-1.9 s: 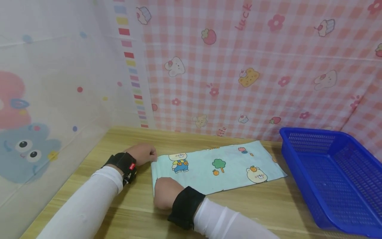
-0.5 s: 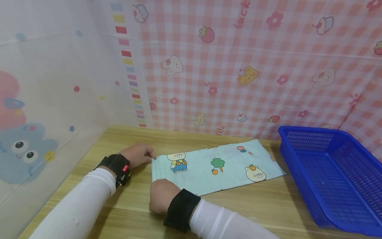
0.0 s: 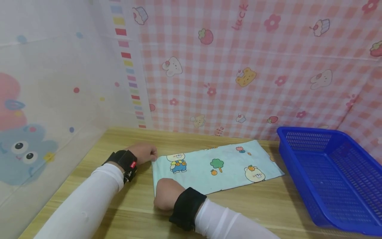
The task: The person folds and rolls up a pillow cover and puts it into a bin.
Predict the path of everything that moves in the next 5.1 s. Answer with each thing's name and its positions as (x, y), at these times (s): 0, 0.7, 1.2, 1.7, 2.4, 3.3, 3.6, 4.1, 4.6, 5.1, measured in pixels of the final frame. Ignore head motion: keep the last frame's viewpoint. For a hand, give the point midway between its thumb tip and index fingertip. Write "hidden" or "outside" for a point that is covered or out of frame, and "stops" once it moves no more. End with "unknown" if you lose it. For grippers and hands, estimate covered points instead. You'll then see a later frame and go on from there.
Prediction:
left hand: (156, 158) (158, 159) (156, 161) (158, 159) (156, 161) (158, 161) (160, 160) (164, 160) (160, 161) (161, 161)
right hand: (162, 198) (163, 195) (162, 195) (163, 194) (165, 196) (165, 197) (171, 196) (172, 194) (167, 199) (168, 196)

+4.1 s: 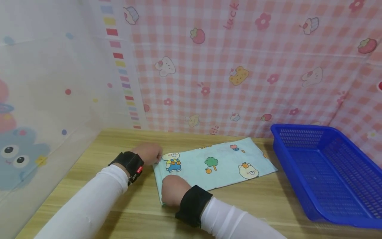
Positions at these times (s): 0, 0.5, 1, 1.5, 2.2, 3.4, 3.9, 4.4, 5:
right hand: (167, 194) (162, 199) (163, 196) (166, 195) (170, 195) (170, 195) (170, 196) (169, 197) (175, 196)

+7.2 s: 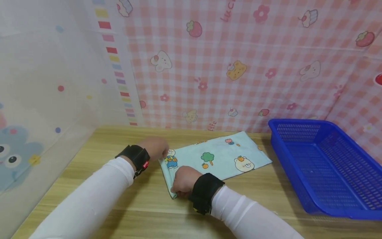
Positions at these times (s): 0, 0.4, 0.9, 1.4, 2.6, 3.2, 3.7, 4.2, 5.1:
right hand: (176, 188) (172, 185) (175, 188) (177, 188) (176, 185) (179, 186) (177, 186) (176, 184) (185, 186)

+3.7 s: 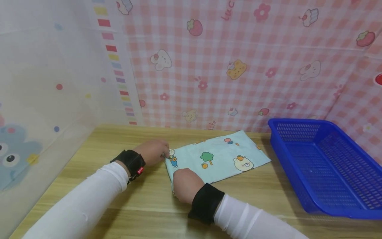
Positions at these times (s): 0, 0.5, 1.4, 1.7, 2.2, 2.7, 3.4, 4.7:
left hand: (167, 157) (168, 157) (166, 156) (168, 157) (171, 156) (173, 155) (172, 156) (177, 154)
right hand: (177, 185) (176, 184) (184, 185) (181, 183) (183, 183) (187, 184) (183, 185) (190, 186)

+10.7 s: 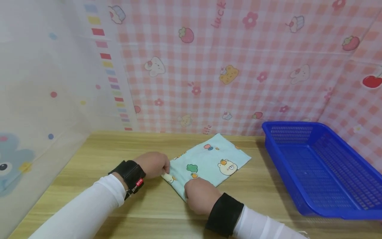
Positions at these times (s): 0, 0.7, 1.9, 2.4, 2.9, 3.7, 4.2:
light blue cartoon-print pillow cover: (206, 164) (206, 172) (216, 173) (216, 173) stops
left hand: (166, 171) (175, 195) (196, 208) (196, 203) (196, 196) stops
right hand: (189, 196) (214, 204) (238, 207) (238, 207) (238, 200) stops

